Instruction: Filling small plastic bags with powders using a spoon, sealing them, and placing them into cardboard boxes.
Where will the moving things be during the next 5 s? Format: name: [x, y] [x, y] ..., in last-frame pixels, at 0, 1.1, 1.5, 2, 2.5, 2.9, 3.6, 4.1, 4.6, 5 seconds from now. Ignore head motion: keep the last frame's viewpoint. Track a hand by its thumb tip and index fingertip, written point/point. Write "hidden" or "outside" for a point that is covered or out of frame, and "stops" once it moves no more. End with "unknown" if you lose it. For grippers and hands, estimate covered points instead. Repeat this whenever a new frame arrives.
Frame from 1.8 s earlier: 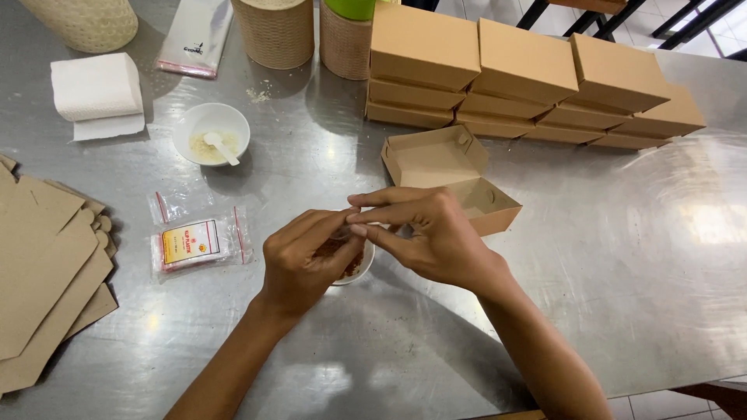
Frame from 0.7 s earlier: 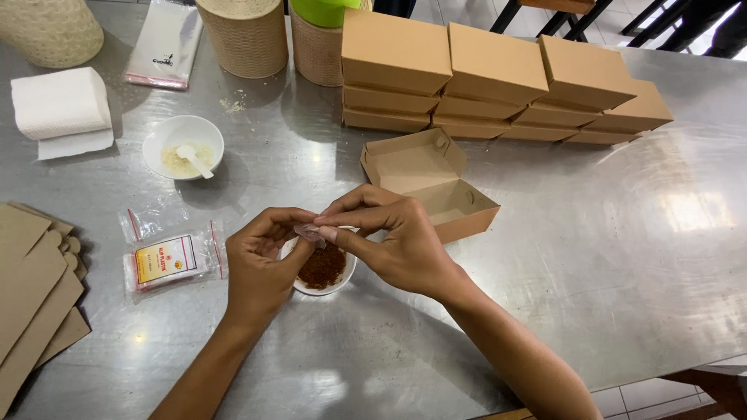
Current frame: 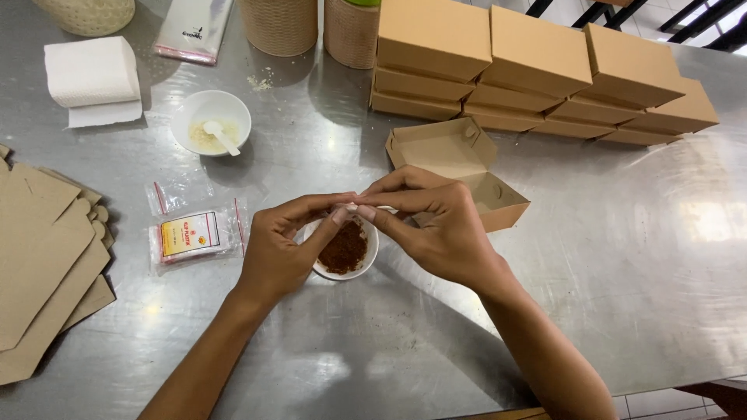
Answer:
small zip bag of brown powder: [348, 213] [295, 193] [302, 187] [255, 172] [304, 197] [410, 257] [405, 268] [401, 266] [403, 267] [410, 250]
white bowl of brown powder: [343, 246] [343, 246] [339, 245] [314, 200] [293, 143] stops
white plastic spoon: hidden [338, 225] [302, 153] stops
left hand: [347, 215]/[355, 199] [285, 178]/[289, 169] [293, 176]/[299, 166] [236, 160]/[242, 150] [290, 188]/[292, 178] [408, 246]/[412, 238] [401, 259]/[406, 250] [401, 252]/[405, 244] [403, 254]/[406, 249] [392, 240]/[399, 235]
right hand: [361, 210]/[353, 198] [353, 240]/[335, 237] [339, 284]/[340, 257] [305, 237]/[327, 149] [323, 193]/[311, 167] [423, 238]/[416, 232] [416, 254]/[409, 249] [414, 248]/[407, 246] [412, 251]/[406, 250] [425, 241]/[423, 238]

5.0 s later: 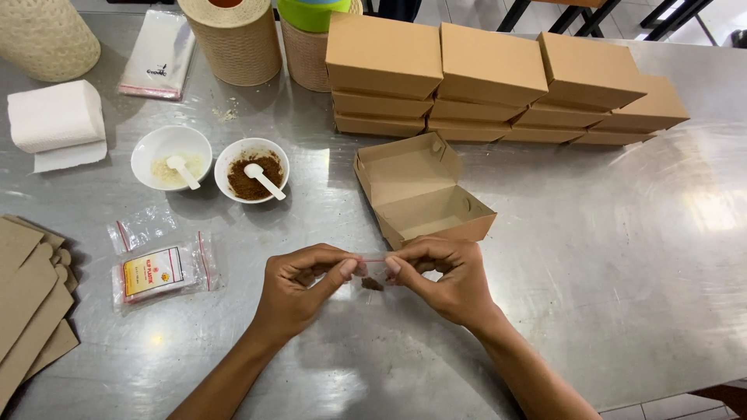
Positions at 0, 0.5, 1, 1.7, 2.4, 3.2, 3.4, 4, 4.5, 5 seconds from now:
small zip bag of brown powder: [372, 273] [378, 290] [372, 295] [364, 294] [363, 287] [426, 258] [479, 199] [391, 263] [374, 278] [374, 281]
open cardboard box: [423, 191] [423, 191] [423, 191] [423, 191] [423, 191] [423, 191] [418, 203] [404, 236] [401, 240] [406, 231]
left hand: [354, 263]/[361, 258] [362, 277]/[368, 276] [362, 278]/[368, 282] [363, 278]/[368, 277] [367, 286]/[372, 273] [388, 282]/[376, 226] [423, 276]/[418, 237] [364, 311]/[374, 303] [364, 311]/[367, 312] [368, 310]/[374, 304]
right hand: [387, 262]/[385, 259] [368, 283]/[374, 285] [366, 287]/[371, 293] [373, 278]/[368, 277] [378, 275]/[373, 276] [444, 254]/[440, 257] [497, 207]/[492, 195] [397, 256]/[405, 260] [393, 269]/[401, 258] [384, 298]/[375, 277]

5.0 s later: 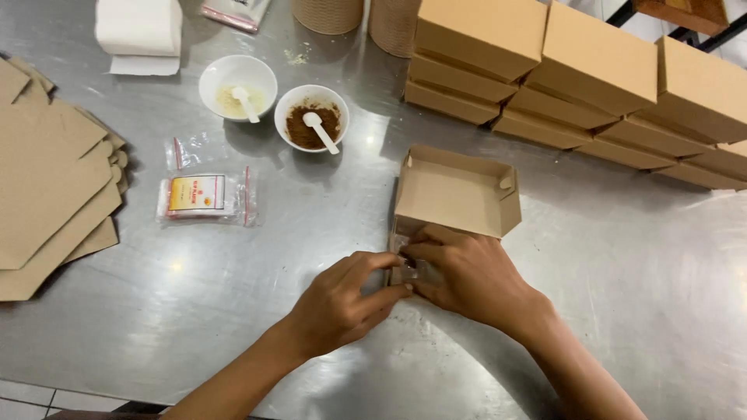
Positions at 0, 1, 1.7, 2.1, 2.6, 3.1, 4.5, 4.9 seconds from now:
open cardboard box: [453, 222] [488, 200] stops
small clear zip bag: [196, 150] [196, 150] [173, 147] [393, 175] [415, 185] [425, 193] [430, 183] [421, 124]
labelled pack of zip bags: [205, 195] [218, 218] [172, 217] [187, 214] stops
left hand: [397, 290]/[405, 286] [227, 241]/[212, 196] [200, 245]/[174, 166] [372, 193]/[376, 172] [419, 210]/[430, 182] [404, 184]/[417, 183] [417, 166]/[426, 166] [431, 169]/[425, 157]
right hand: [413, 283]/[409, 260] [222, 198]/[207, 194] [192, 159]/[180, 152] [393, 202]/[401, 180] [433, 193]/[427, 189] [437, 199]/[423, 189] [437, 178]/[426, 194] [434, 166]/[431, 163]

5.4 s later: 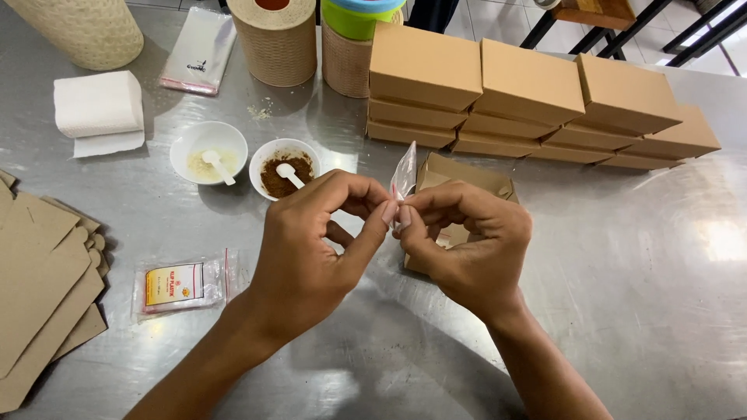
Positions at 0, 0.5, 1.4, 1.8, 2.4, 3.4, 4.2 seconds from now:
small clear zip bag: [403, 181] [399, 190] [405, 232] [402, 231] [400, 239] [399, 227] [400, 235]
left hand: [389, 209]/[388, 211] [393, 222]/[388, 220] [381, 242]/[376, 221] [417, 277]/[409, 203] [405, 255]/[413, 214] [373, 228]/[374, 216] [401, 262]/[408, 204]
right hand: [401, 211]/[407, 212] [417, 200]/[427, 206] [417, 232]/[416, 226] [398, 229]/[399, 232] [394, 251]/[393, 236] [409, 219]/[403, 225] [397, 225]/[398, 234]

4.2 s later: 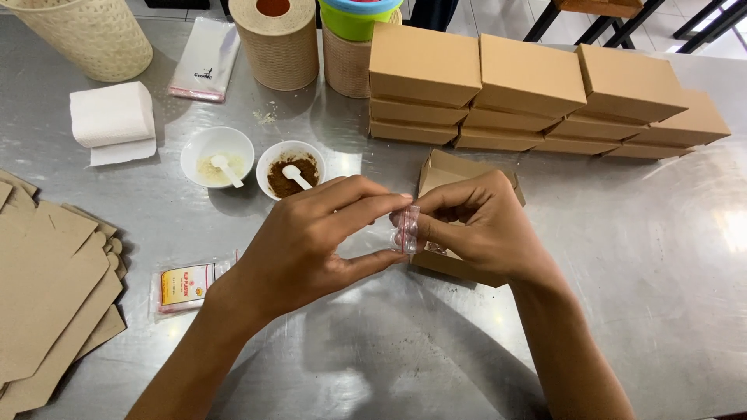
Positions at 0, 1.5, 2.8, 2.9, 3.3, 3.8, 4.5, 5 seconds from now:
small clear zip bag: [403, 230] [122, 149] [324, 248] [326, 249] [325, 251] [323, 253] [319, 254] [314, 252]
white bowl of pale powder: [218, 156] [201, 179] [343, 308] stops
white plastic spoon: [226, 169] [226, 169] [356, 303] [351, 296] [362, 309] [381, 286] [359, 306] [376, 289]
left hand: [404, 256]/[408, 199] [139, 138]/[152, 132] [340, 263]/[336, 234] [342, 263]/[337, 236] [343, 264]/[338, 236] [343, 268]/[334, 235] [340, 270]/[330, 233] [335, 264]/[323, 228]
right hand: [399, 220]/[401, 229] [229, 224]/[218, 134] [383, 315]/[370, 307] [378, 306]/[368, 300] [381, 317]/[374, 310] [390, 285]/[384, 271] [367, 297]/[361, 282] [390, 273]/[384, 260]

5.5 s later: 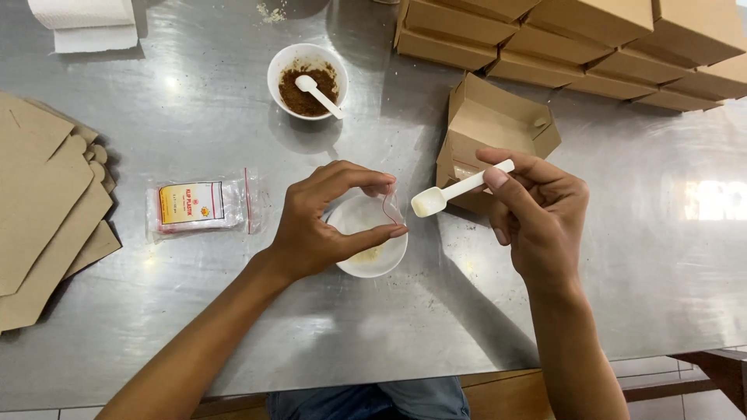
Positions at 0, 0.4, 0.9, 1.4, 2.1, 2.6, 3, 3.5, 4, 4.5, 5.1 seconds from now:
small clear zip bag: [381, 208] [379, 205] [377, 204] [373, 202] [370, 200] [356, 183] [356, 181] [357, 181] [372, 201] stops
white plastic spoon: [461, 188] [449, 183] [417, 187] [406, 194] [427, 200] [424, 205] [394, 222] [388, 223] [473, 168] [451, 161] [407, 177]
left hand: [405, 230]/[390, 185] [406, 221]/[385, 183] [408, 211]/[384, 184] [406, 215]/[385, 178] [405, 219]/[382, 176] [380, 195]/[356, 145] [381, 196]/[358, 146] [381, 194]/[359, 147] [403, 214]/[379, 178] stops
right hand: [489, 173]/[480, 157] [476, 167]/[468, 155] [437, 174]/[434, 160] [428, 190]/[429, 166] [451, 201]/[456, 184] [439, 193]/[437, 178] [408, 214]/[403, 196] [405, 207]/[396, 194] [505, 147]/[493, 131] [478, 139]/[472, 121] [425, 161]/[422, 142]

